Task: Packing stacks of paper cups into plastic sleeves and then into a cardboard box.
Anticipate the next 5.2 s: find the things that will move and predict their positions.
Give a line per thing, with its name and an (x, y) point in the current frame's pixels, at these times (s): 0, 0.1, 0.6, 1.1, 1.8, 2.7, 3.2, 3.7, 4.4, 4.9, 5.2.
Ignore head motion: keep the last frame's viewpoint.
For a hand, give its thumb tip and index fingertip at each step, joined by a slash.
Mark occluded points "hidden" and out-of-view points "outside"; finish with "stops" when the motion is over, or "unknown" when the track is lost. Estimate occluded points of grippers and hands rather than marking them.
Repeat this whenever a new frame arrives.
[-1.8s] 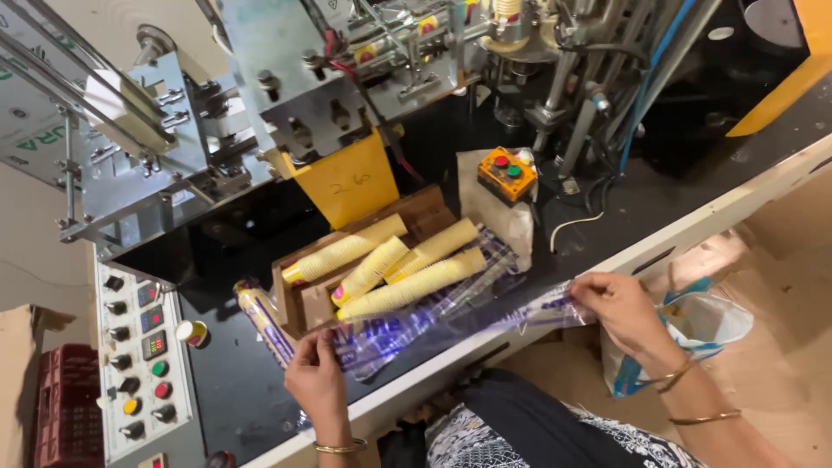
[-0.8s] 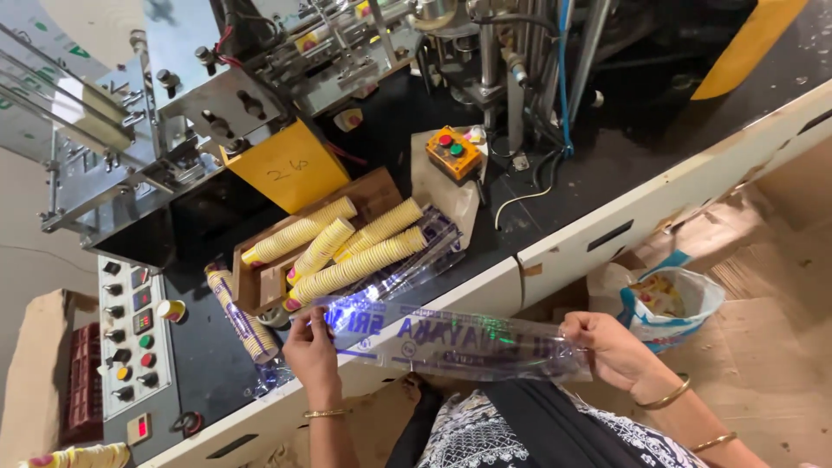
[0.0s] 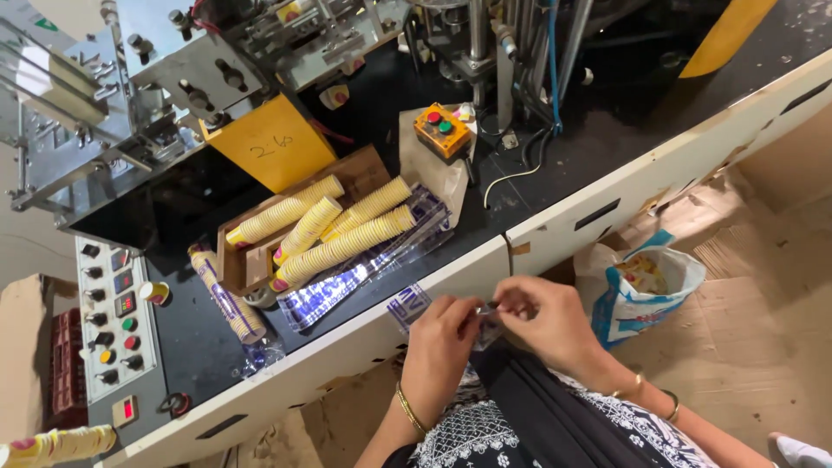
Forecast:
clear plastic sleeve with purple print: (449, 316) (424, 311) (409, 316) (455, 286) (392, 239) (285, 271) (369, 248) (412, 126) (402, 122) (368, 202) (348, 264)
long stack of yellow paper cups: (283, 212) (283, 212) (283, 212) (283, 212) (270, 214) (226, 257) (301, 292) (392, 307) (422, 335) (344, 344) (340, 306)
left hand: (476, 318)/(478, 299) (470, 326)/(478, 301) (448, 315)/(438, 322) (441, 348)/(439, 329) (228, 240)/(228, 228) (220, 217)/(220, 209) (277, 198)/(286, 180) (381, 180)/(396, 151) (373, 229)/(382, 205) (310, 227)/(315, 239) (342, 352)/(331, 365)
right hand: (499, 310)/(502, 298) (500, 322)/(492, 302) (470, 315)/(464, 315) (483, 240)/(476, 240) (337, 198)/(343, 202) (287, 259)/(283, 273) (376, 198)/(364, 204) (411, 121)/(434, 125) (414, 201)/(414, 205) (364, 233)/(358, 236) (386, 337)/(389, 349)

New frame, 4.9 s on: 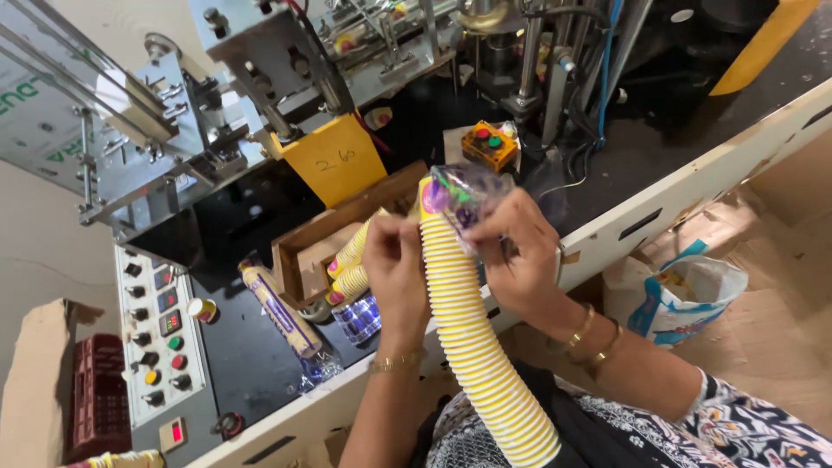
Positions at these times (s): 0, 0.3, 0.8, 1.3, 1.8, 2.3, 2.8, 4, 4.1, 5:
clear plastic sleeve with purple print: (474, 198) (449, 259) (487, 365) (495, 348) (486, 367) (446, 381) (421, 392) (388, 360) (389, 365) (359, 408)
long stack of yellow paper cups: (468, 331) (428, 288) (441, 354) (436, 352) (434, 376) (418, 387) hidden (338, 372) (341, 377) (303, 441)
left hand: (411, 224)/(413, 237) (444, 346)/(434, 359) (484, 455)/(460, 435) (482, 327)/(476, 318) (450, 357)/(470, 344) (427, 368)/(419, 380) (425, 365)/(430, 360) (391, 365)/(390, 365) (393, 366)/(391, 369) (352, 418)/(346, 398)
right hand: (474, 226)/(474, 228) (497, 327)/(508, 337) (537, 454)/(559, 437) (517, 348)/(525, 344) (518, 341)/(507, 321) (485, 364)/(469, 362) (423, 391)/(414, 390) (393, 363)/(398, 353) (392, 365)/(398, 355) (338, 406)/(335, 403)

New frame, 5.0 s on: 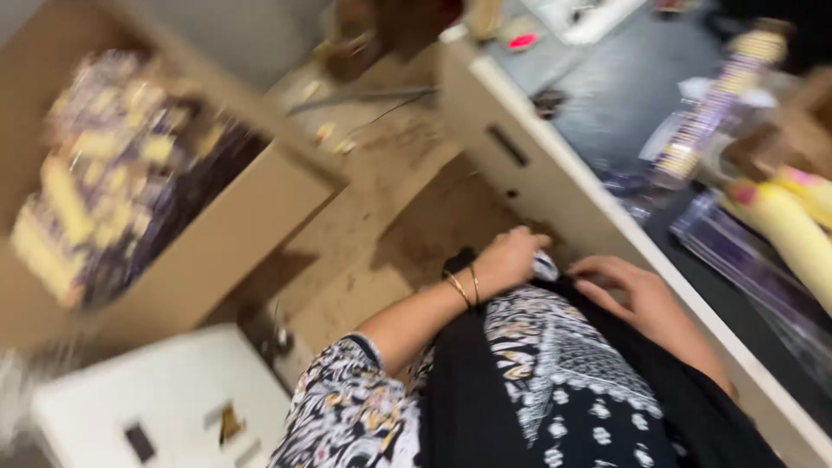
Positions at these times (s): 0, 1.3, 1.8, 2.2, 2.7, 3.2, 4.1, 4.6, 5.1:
short stack of yellow paper cups: (808, 215) (808, 215) (763, 209) (805, 183) outside outside (821, 144) (819, 141) (805, 140)
left hand: (530, 262)/(546, 246) (740, 181)/(763, 173) (687, 193)/(732, 176) (734, 160)/(787, 148) (769, 245)/(807, 235) (757, 254)/(782, 254) (753, 196)/(801, 171) (809, 233)/outside (803, 224)/outside
right hand: (581, 286)/(575, 272) (810, 362)/(828, 352) (761, 227)/(762, 233) (756, 219)/(762, 212) (822, 248)/(831, 249) (825, 338)/(824, 332) outside (806, 237)/outside outside

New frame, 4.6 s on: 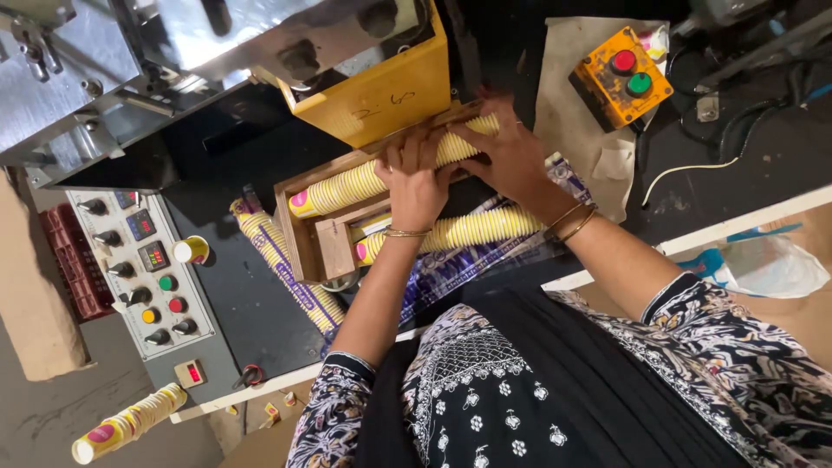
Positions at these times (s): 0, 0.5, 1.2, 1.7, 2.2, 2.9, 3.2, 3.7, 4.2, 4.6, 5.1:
short stack of yellow paper cups: (348, 186) (347, 188) (350, 183) (350, 184) (369, 184) stops
medium stack of yellow paper cups: (445, 144) (425, 156) (439, 150) (440, 149) hidden hidden hidden hidden hidden hidden hidden
long stack of yellow paper cups: (455, 233) (455, 233) (455, 233) (455, 233) (455, 233) (477, 216) (482, 210) (475, 207) (490, 190) (493, 191) (497, 190)
small bunch of yellow paper cups: hidden (517, 134) (482, 133) (477, 133) (620, 195) (578, 205) (575, 193) hidden hidden hidden hidden
left hand: (457, 167)/(440, 128) (444, 174)/(425, 134) (464, 158)/(449, 122) (458, 159)/(444, 128) (395, 215)/(379, 192) (392, 245)/(388, 205) (395, 248)/(394, 210) (398, 243)/(408, 206) (379, 248)/(367, 223) (392, 257)/(368, 223) (368, 265)/(342, 241)
right hand: (463, 163)/(454, 126) (512, 155)/(517, 117) (468, 161)/(461, 126) (462, 162)/(454, 126) (612, 222)/(621, 184) (574, 224)/(593, 199) (565, 208)/(564, 172) (553, 196)/(558, 153) (584, 174)/(592, 148) (414, 255)/(396, 219) (415, 255)/(386, 226)

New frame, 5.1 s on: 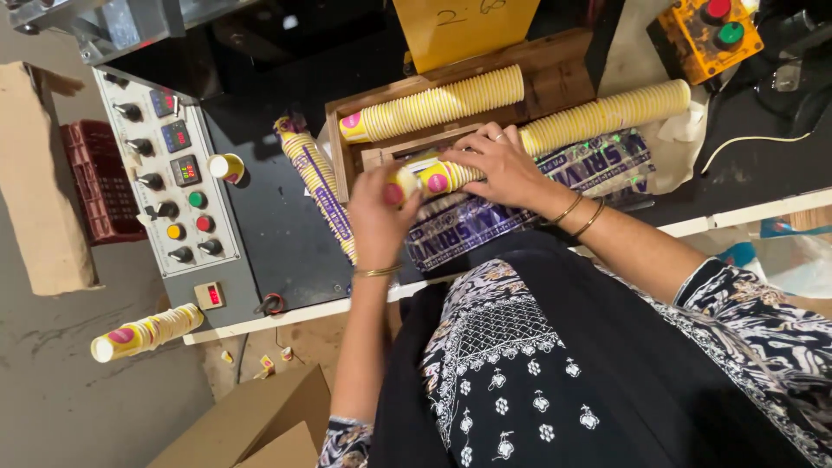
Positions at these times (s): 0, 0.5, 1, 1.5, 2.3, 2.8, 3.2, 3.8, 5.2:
long stack of yellow paper cups: (559, 129) (557, 115) (557, 115) (557, 115) (557, 115) (557, 115) (557, 115) (557, 115) (581, 109)
yellow paper cup with pink logo: (402, 186) (413, 205) (499, 158) (432, 194) (75, 359) (119, 317) (123, 349) (123, 349) hidden
yellow paper cup with pink logo: (395, 190) (417, 209) (454, 191) (462, 175) (476, 149) (476, 149) (463, 171) (473, 198) hidden
yellow paper cup with pink logo: hidden (434, 190) (528, 141) (486, 166) (534, 144) (547, 141) (512, 159) (496, 185) hidden
left hand: (419, 193)/(397, 162) (444, 226)/(405, 179) (463, 212)/(448, 179) (443, 195)/(428, 168) (88, 364)/(42, 355) (143, 310)/(96, 293) (470, 197)/(437, 172) (484, 213)/(469, 177) (445, 175)/(454, 116)
right hand: (464, 192)/(440, 156) (452, 217)/(449, 203) (561, 149)/(545, 142) (505, 175)/(503, 172) (556, 145)/(556, 143) (569, 143)/(574, 139) (526, 165)/(533, 159) (521, 185)/(521, 176) (684, 85)/(690, 74)

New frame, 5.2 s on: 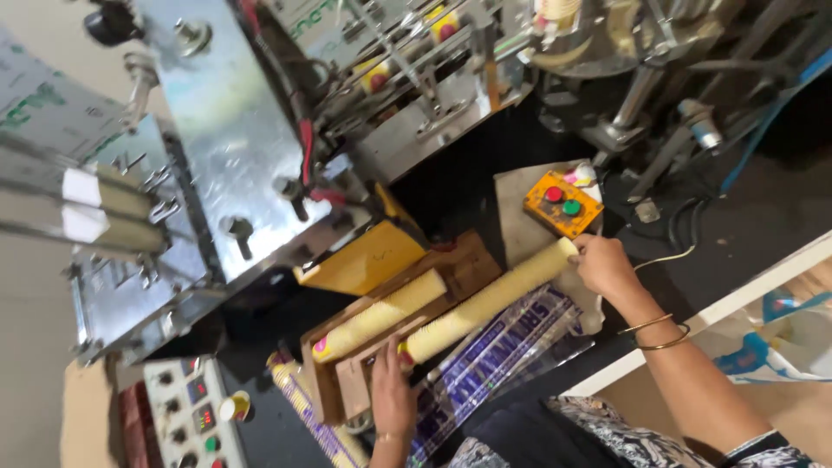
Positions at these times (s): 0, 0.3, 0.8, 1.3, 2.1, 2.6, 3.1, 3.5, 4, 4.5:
long stack of yellow paper cups: (487, 304) (480, 312) (469, 332) stops
clear plastic sleeve with purple print: hidden hidden (483, 367) (481, 383) (479, 379) (363, 430) (449, 433) (452, 444) (608, 464) (692, 417)
left hand: (402, 382)/(392, 336) (405, 378)/(396, 342) (472, 428)/(457, 383) (448, 425)/(448, 421) (454, 407)/(444, 390) (369, 440)/(329, 415) (338, 451)/(338, 434) (318, 431)/(333, 455) (426, 460)/(435, 458) (497, 438)/outside
right hand: (570, 257)/(571, 248) (563, 262)/(566, 257) (539, 387)/(510, 347) (531, 368)/(531, 362) (511, 330)/(516, 329) (397, 407)/(387, 396) (596, 385)/(595, 368) (612, 422)/(594, 407) (792, 412)/(767, 401) outside/(819, 326)

